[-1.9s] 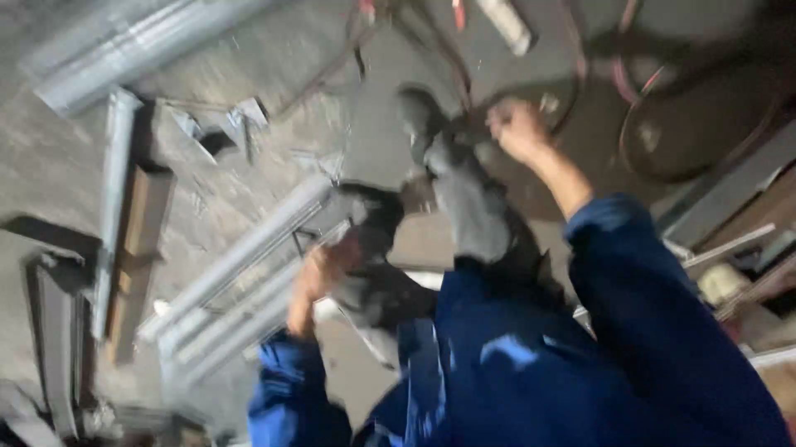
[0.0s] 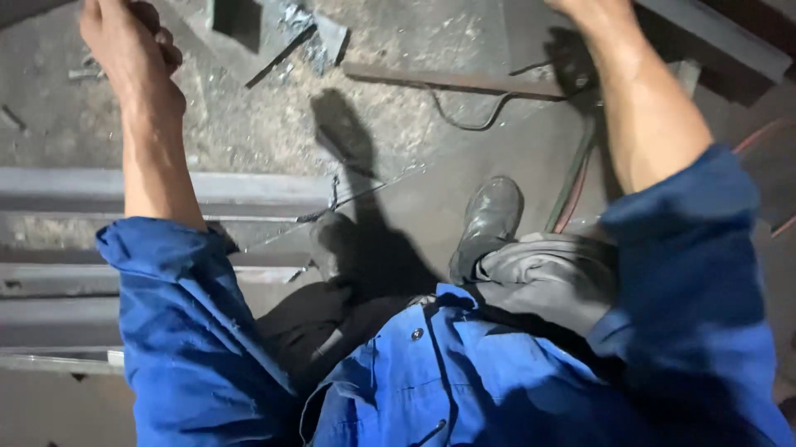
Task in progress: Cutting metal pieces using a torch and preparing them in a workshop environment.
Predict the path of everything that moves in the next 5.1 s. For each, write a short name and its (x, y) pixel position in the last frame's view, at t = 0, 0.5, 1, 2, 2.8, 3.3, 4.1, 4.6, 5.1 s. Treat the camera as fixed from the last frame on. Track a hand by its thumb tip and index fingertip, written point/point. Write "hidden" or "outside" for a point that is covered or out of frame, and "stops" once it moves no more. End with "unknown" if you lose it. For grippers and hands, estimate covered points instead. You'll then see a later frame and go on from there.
small red and metal lighter: hidden (224, 64) (256, 63) outside outside hidden hidden hidden (298, 28)
left hand: outside/(132, 7) outside outside outside outside outside outside outside outside

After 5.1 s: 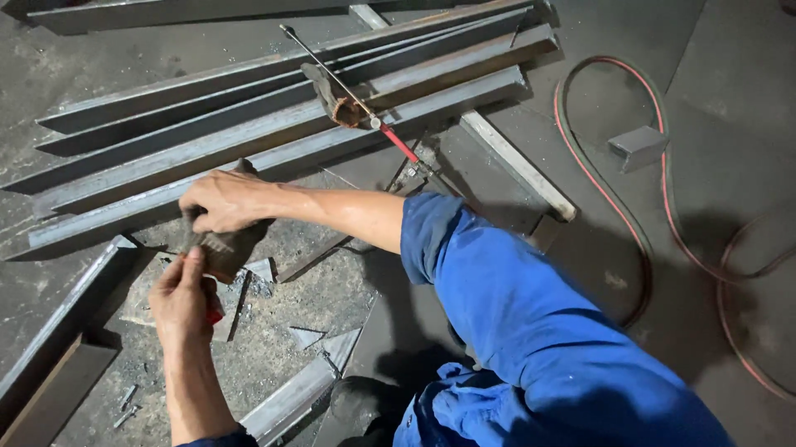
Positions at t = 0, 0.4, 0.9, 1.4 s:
dark work glove with orange cuff: (230, 236) (157, 211) (144, 231) (230, 213)
small red and metal lighter: (213, 308) (206, 292) (222, 263) (237, 236)
left hand: (205, 250)/(217, 268) (136, 254)/(166, 239) (115, 281)/(144, 256) (210, 243)/(225, 244)
right hand: (204, 230)/(199, 222) (182, 277)/(180, 265) (217, 276)/(199, 267) (226, 264)/(244, 246)

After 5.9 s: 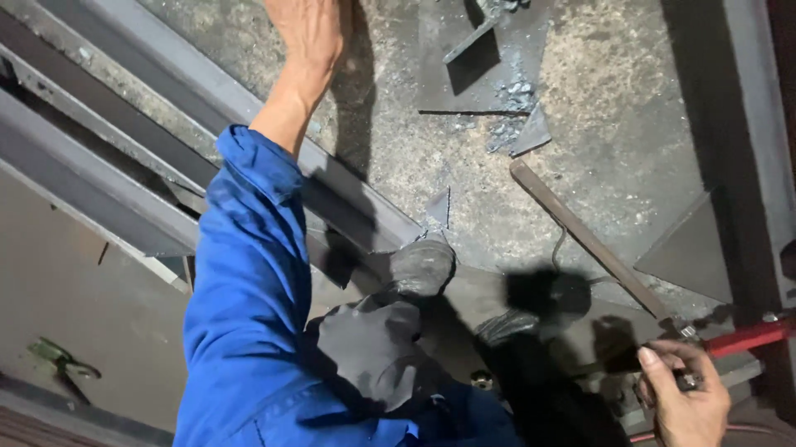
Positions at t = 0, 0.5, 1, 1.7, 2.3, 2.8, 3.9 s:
rusty angle iron: hidden hidden hidden (358, 144) hidden hidden (299, 57)
small red and metal lighter: (685, 380) (687, 354) (689, 353) (618, 295) (464, 199) hidden (293, 143)
right hand: (648, 354)/(655, 348) (645, 331)/(644, 326) (645, 331)/(643, 323) (608, 311)/(602, 285) (474, 218)/(473, 189) (403, 82)/(418, 64) (387, 28)/(389, 33)

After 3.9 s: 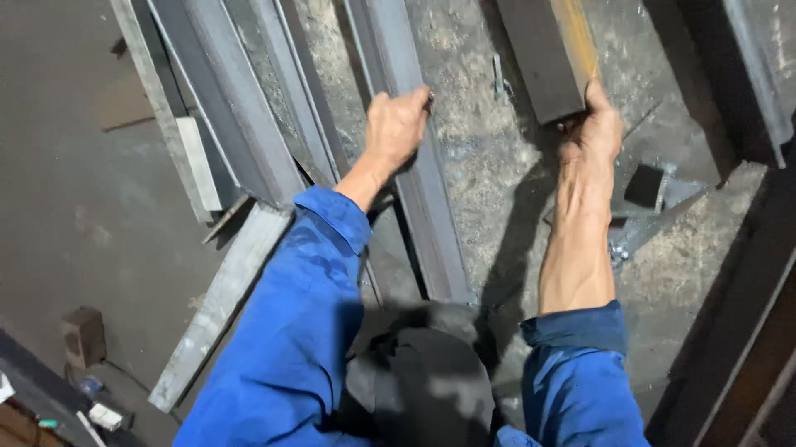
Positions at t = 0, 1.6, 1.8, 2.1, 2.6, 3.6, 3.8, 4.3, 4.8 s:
red-handled cutting torch: (701, 442) (701, 442) (701, 442) (701, 442) (701, 442) outside outside outside outside
rusty angle iron: (550, 43) hidden outside stops
small red and metal lighter: (428, 97) (416, 49) (414, 50) (375, 42) hidden hidden hidden hidden hidden
left hand: (420, 110)/(423, 94) (416, 57)/(416, 53) (410, 63)/(413, 60) (367, 56)/(371, 48) (664, 102)/(623, 103) (596, 362)/(593, 348) (574, 346)/(567, 327) (532, 320)/(527, 320) (552, 335)/(548, 323)

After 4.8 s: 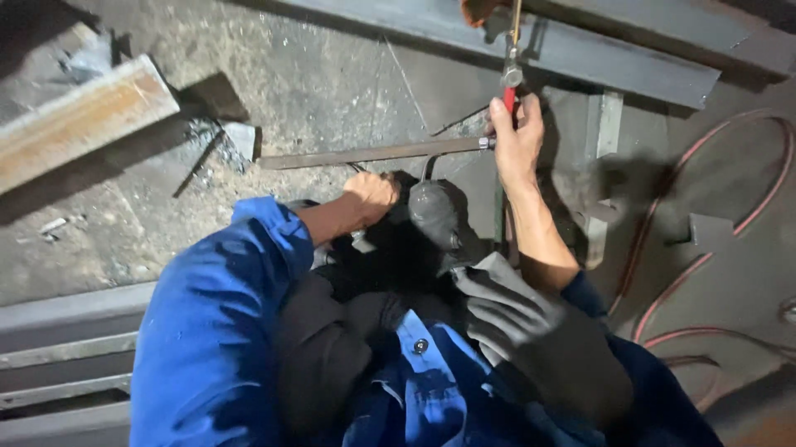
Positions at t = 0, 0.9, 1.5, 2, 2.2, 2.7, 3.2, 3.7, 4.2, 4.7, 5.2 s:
red-handled cutting torch: (512, 76) (505, 90) (432, 55) (343, 43) (361, 72) (401, 121) (411, 134) (389, 155) (391, 160) stops
flat dark steel bar: (373, 154) (363, 165) (147, 126) (103, 80) (24, 33) (3, 48) outside stops
left hand: (390, 190)/(384, 186) (390, 181)/(386, 175) (151, 137)/(148, 156) outside/(13, 37) outside outside (327, 55)/(306, 28) (355, 82)/(352, 94) (354, 84)/(346, 102) (354, 89)/(348, 101) (357, 92)/(350, 100)
right hand: (501, 99)/(506, 98) (505, 127)/(521, 108) (503, 112)/(513, 103) (459, 110)/(464, 103) (442, 126)/(456, 102) (409, 148)/(420, 122) (400, 168)/(417, 134) (387, 187)/(397, 158) (388, 187)/(391, 162) (388, 189)/(392, 170) (384, 181)/(390, 172)

